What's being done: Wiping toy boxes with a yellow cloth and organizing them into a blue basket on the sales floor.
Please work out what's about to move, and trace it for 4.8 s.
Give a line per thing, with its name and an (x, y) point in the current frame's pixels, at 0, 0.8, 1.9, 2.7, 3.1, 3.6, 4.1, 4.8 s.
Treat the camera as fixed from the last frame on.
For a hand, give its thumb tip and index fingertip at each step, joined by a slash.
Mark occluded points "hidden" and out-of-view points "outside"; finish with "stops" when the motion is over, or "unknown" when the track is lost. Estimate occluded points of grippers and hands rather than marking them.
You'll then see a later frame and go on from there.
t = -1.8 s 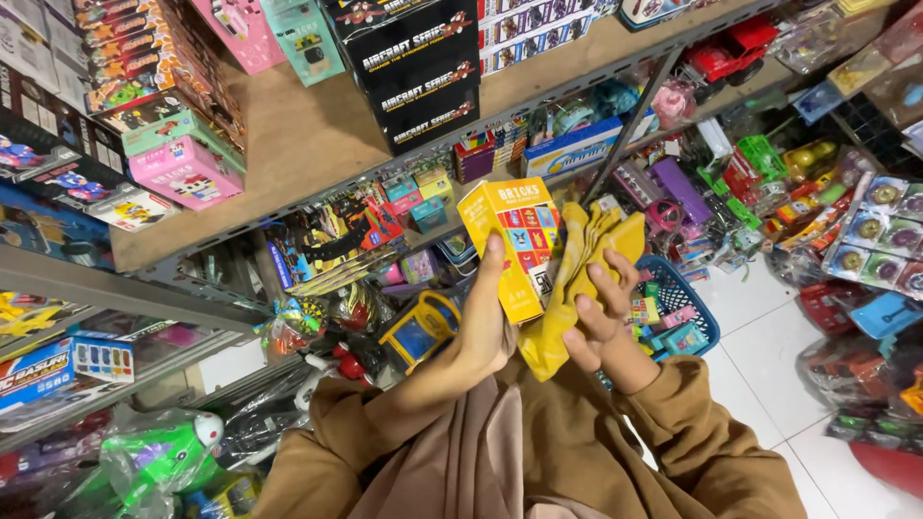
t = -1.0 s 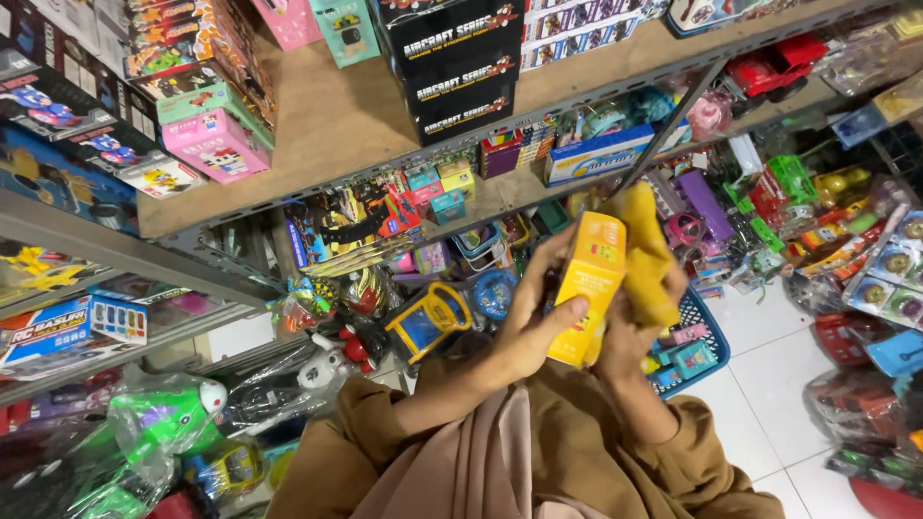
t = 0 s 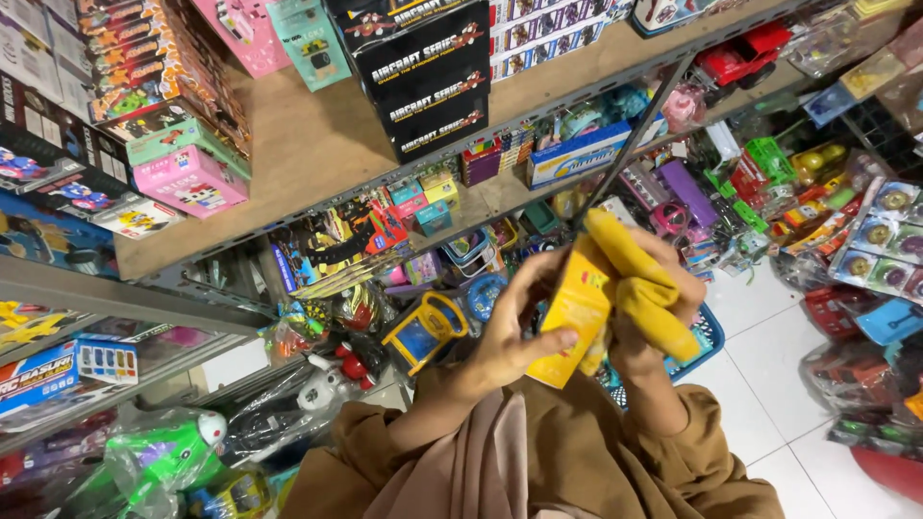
yellow Bricks toy box: (577, 310) (498, 257) (537, 291) (469, 256) (492, 275) (487, 281) (488, 283) (420, 291)
yellow cloth: (639, 285) (534, 320) (517, 214) (509, 247) (547, 211) (541, 257) (523, 244) (501, 286)
left hand: (574, 334)/(569, 252) (496, 263)/(505, 245) (552, 318)/(510, 249) (439, 252)/(465, 220) (475, 277)/(473, 252) (523, 295)/(464, 240) (488, 281)/(453, 250) (385, 314)/(383, 281)
right hand: (628, 305)/(649, 263) (517, 335)/(543, 332) (520, 237)/(508, 203) (494, 264)/(511, 223) (547, 240)/(550, 204) (534, 270)/(550, 230) (511, 273)/(529, 219) (487, 311)/(497, 252)

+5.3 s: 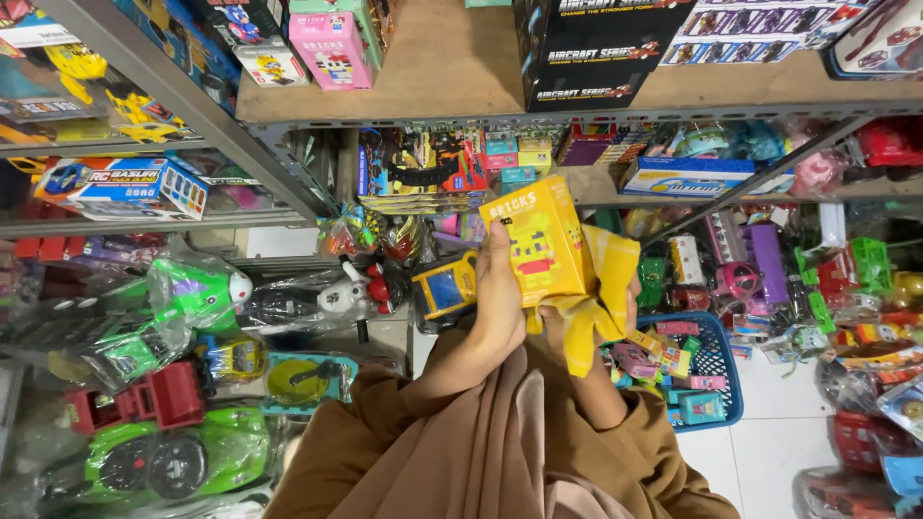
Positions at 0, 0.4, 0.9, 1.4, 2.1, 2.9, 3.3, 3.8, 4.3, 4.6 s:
yellow Bricks toy box: (538, 242) (536, 240) (495, 246) (495, 251) (537, 262) (577, 255) (582, 265) (584, 245) (662, 262) (666, 276)
yellow cloth: (598, 296) (632, 263) (589, 257) (555, 310) (573, 265) (607, 282) (637, 260) (628, 240) (675, 328) (616, 323)
left hand: (491, 227)/(525, 219) (482, 227)/(520, 214) (449, 237)/(473, 227) (454, 235)/(482, 234) (541, 277)/(529, 215) (562, 264)/(589, 212) (567, 271)/(597, 227) (570, 238)/(602, 207) (655, 275)/(678, 167) (645, 296)/(681, 207)
right hand: (541, 302)/(626, 287) (596, 282)/(660, 266) (563, 286)/(568, 243) (517, 315)/(583, 318) (557, 269)/(584, 235) (587, 282)/(627, 257) (617, 256)/(659, 224) (608, 237)/(653, 211) (629, 319)/(659, 274) (647, 318)/(645, 268)

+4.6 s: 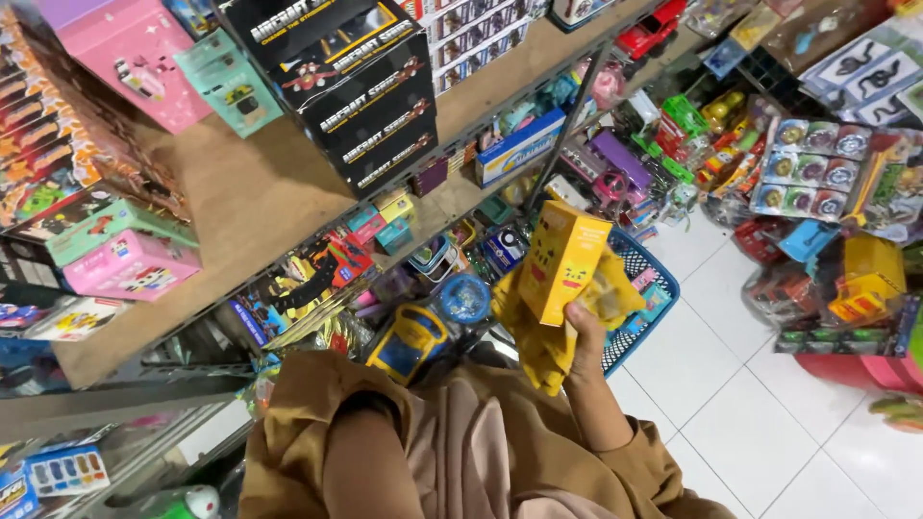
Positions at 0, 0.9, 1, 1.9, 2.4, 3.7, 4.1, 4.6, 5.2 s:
yellow Bricks toy box: (562, 262) (514, 273) (492, 272) (495, 320) (499, 304) (491, 272) (474, 301) (474, 323) (488, 319)
yellow cloth: (555, 324) (556, 299) (531, 308) (526, 314) (541, 297) (511, 336) (520, 320) (528, 300) (529, 295)
left hand: (551, 341)/(526, 249) (494, 319)/(465, 252) (501, 317)/(476, 253) (500, 320)/(504, 282) (498, 309)/(510, 288) (493, 313)/(477, 267) (452, 320)/(488, 290) (452, 325)/(475, 289) (473, 334)/(491, 277)
right hand: (573, 308)/(544, 263) (524, 322)/(553, 260) (502, 328)/(529, 268) (509, 321)/(529, 279) (515, 309)/(546, 275) (479, 341)/(503, 309) (491, 330)/(520, 296) (497, 308)/(530, 270) (522, 303)/(546, 263)

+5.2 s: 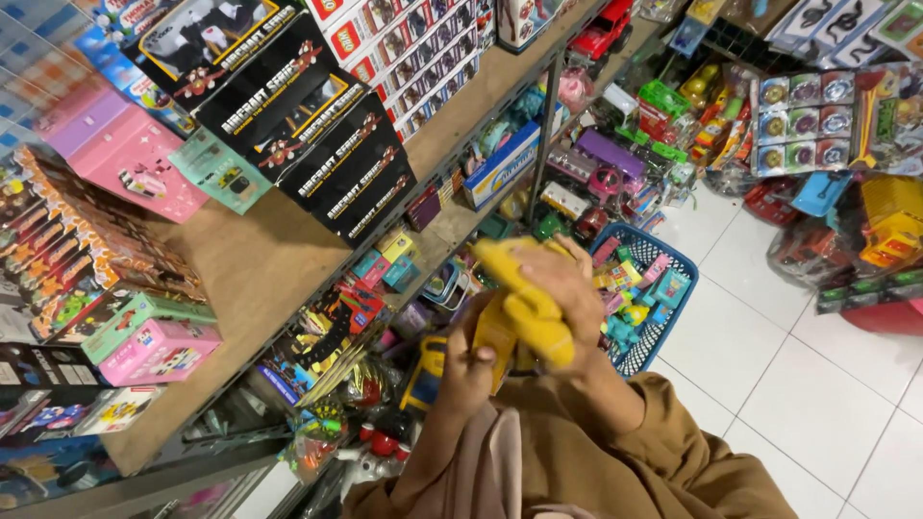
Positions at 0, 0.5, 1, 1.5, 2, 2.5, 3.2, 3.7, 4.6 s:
yellow Bricks toy box: (498, 334) (486, 335) (472, 346) (435, 353) (417, 372) (429, 362) (517, 355) (404, 342) (248, 213)
yellow cloth: (526, 303) (514, 327) (521, 312) (484, 326) (466, 354) (495, 374) (550, 288) (478, 322) (468, 321)
left hand: (484, 352)/(494, 293) (482, 365)/(484, 302) (478, 391)/(465, 304) (436, 401)/(422, 327) (416, 398)/(415, 332) (397, 385)/(416, 329) (530, 355)/(496, 323) (395, 350)/(421, 308) (304, 199)/(238, 230)
right hand: (522, 311)/(535, 268) (501, 342)/(516, 301) (496, 337)/(512, 297) (464, 358)/(472, 317) (458, 377)/(450, 330) (477, 412)/(475, 371) (546, 317)/(538, 275) (479, 353)/(482, 344) (471, 335)/(467, 299)

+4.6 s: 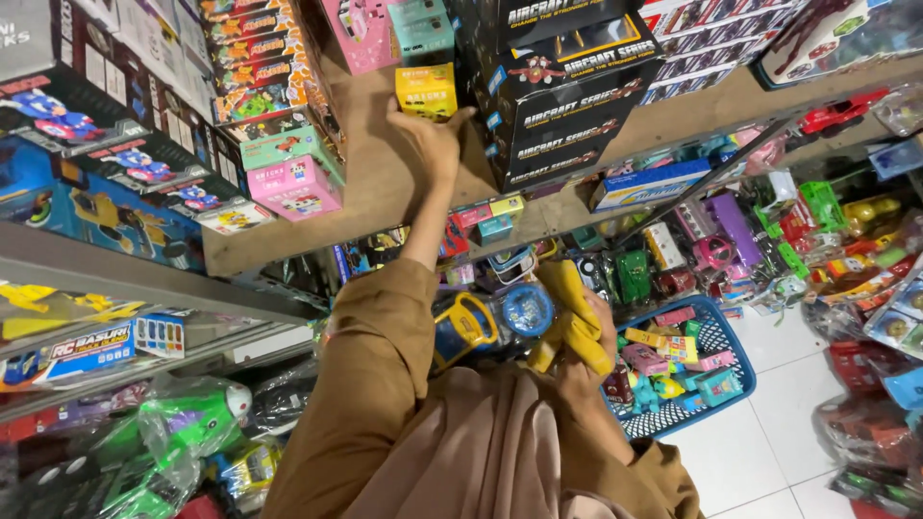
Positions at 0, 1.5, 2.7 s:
yellow Bricks toy box: (425, 91) (426, 47) hidden
yellow cloth: (573, 320) (606, 319) (688, 432)
left hand: (470, 106)/(396, 99) (545, 244)/(540, 228) (677, 361)/(677, 342)
right hand: (570, 335)/(584, 300) (645, 321)/(629, 305) (710, 440)/(700, 429)

